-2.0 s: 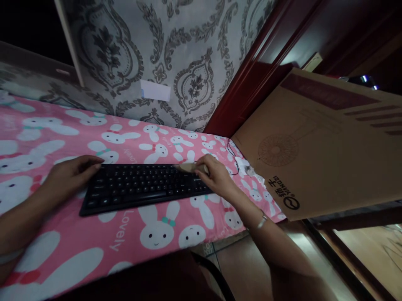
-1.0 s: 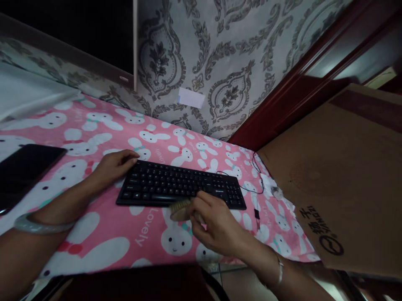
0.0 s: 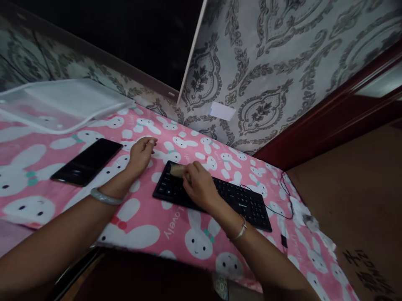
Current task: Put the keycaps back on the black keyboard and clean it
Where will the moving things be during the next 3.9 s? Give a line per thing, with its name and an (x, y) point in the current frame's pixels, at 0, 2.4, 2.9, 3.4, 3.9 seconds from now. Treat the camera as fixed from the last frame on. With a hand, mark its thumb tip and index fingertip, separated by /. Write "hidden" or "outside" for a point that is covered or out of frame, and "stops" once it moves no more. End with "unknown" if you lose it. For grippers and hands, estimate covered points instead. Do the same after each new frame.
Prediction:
small wooden-handled brush: (180, 171) (317, 225) (314, 223) (310, 234) (310, 234)
crumpled white cleaning wipe: (310, 222) (310, 222) (310, 222) (326, 215) (214, 171)
right hand: (186, 177)/(183, 177) (322, 239)/(320, 233) (327, 231)/(326, 226) (331, 215)/(326, 213) (220, 169)/(216, 166)

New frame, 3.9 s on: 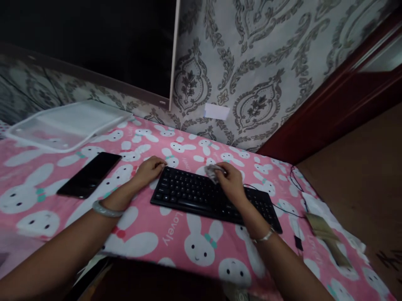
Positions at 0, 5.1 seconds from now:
crumpled white cleaning wipe: (213, 172) (249, 214)
right hand: (216, 170)/(212, 168) (260, 233)/(246, 221)

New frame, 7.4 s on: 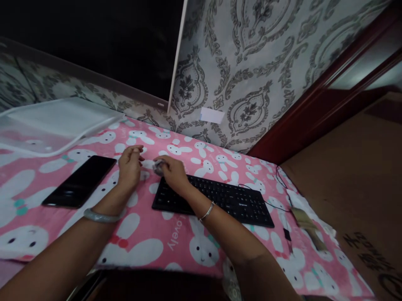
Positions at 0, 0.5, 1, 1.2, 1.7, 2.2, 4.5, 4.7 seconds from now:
crumpled white cleaning wipe: (158, 167) (203, 176) (252, 183) (213, 178) (153, 196) (197, 208) (253, 189) (269, 191)
left hand: (138, 148)/(144, 147) (153, 148)/(154, 151) (150, 148)/(154, 152) (144, 148)/(152, 151) (136, 146)/(147, 148) (143, 148)/(152, 153) (171, 165)/(171, 162) (173, 166)/(172, 163)
right hand: (164, 164)/(151, 161) (209, 177)/(198, 174) (253, 183)/(244, 177) (222, 175)/(213, 170) (155, 198)/(153, 202) (203, 230)/(186, 226) (263, 194)/(251, 186) (273, 195)/(261, 190)

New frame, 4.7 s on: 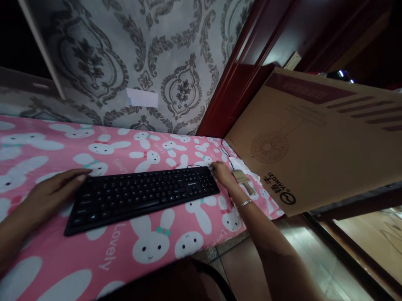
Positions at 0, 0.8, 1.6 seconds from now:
crumpled white cleaning wipe: (212, 167) (167, 177) (65, 206)
left hand: (84, 178)/(91, 173) (75, 176)/(83, 169) (22, 165)/(38, 163)
right hand: (215, 170)/(206, 168) (173, 179)/(161, 177) (73, 201)/(61, 209)

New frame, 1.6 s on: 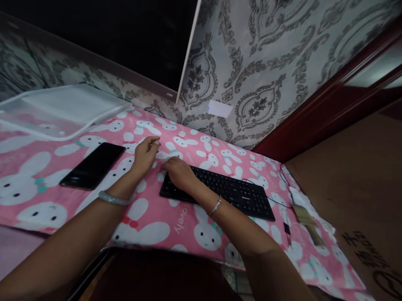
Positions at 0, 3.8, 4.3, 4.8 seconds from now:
crumpled white cleaning wipe: (163, 171) (272, 192) (278, 218) (254, 195)
right hand: (168, 169)/(160, 171) (274, 197)/(266, 190) (280, 225)/(272, 211) (258, 202)/(249, 193)

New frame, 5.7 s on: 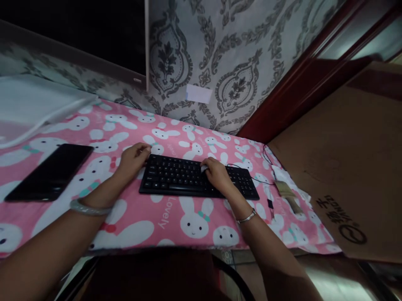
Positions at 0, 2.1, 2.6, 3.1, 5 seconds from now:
crumpled white cleaning wipe: (204, 168) (225, 165) (250, 173) (262, 195) (197, 157)
right hand: (209, 171)/(200, 167) (230, 162)/(223, 161) (259, 177)/(249, 169) (266, 202)/(257, 193) (199, 158)/(195, 156)

